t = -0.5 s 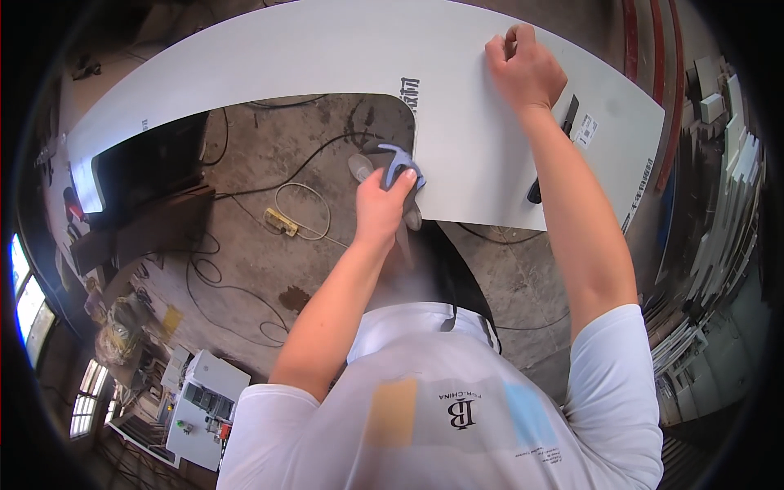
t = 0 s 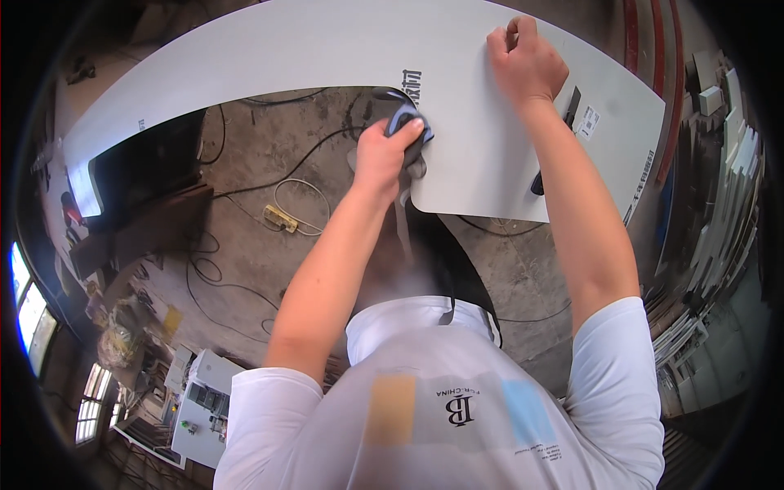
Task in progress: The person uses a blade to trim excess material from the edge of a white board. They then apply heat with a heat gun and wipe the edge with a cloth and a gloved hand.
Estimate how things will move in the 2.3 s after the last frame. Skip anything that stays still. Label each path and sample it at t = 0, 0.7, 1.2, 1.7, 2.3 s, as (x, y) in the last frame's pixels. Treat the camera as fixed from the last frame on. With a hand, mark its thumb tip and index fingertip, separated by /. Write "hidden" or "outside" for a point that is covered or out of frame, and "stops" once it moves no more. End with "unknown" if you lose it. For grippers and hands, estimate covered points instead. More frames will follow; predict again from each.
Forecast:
blue and gray work glove: (408, 132) (411, 144) (414, 123) (363, 227) (229, 209)
left hand: (419, 127)/(419, 130) (423, 137)/(422, 142) (428, 120)/(426, 128) (364, 241)/(361, 238) (199, 229)/(208, 219)
right hand: (502, 34)/(513, 37) (507, 34)/(517, 36) (507, 34)/(518, 38) (525, 45)/(535, 37) (554, 134)/(565, 143)

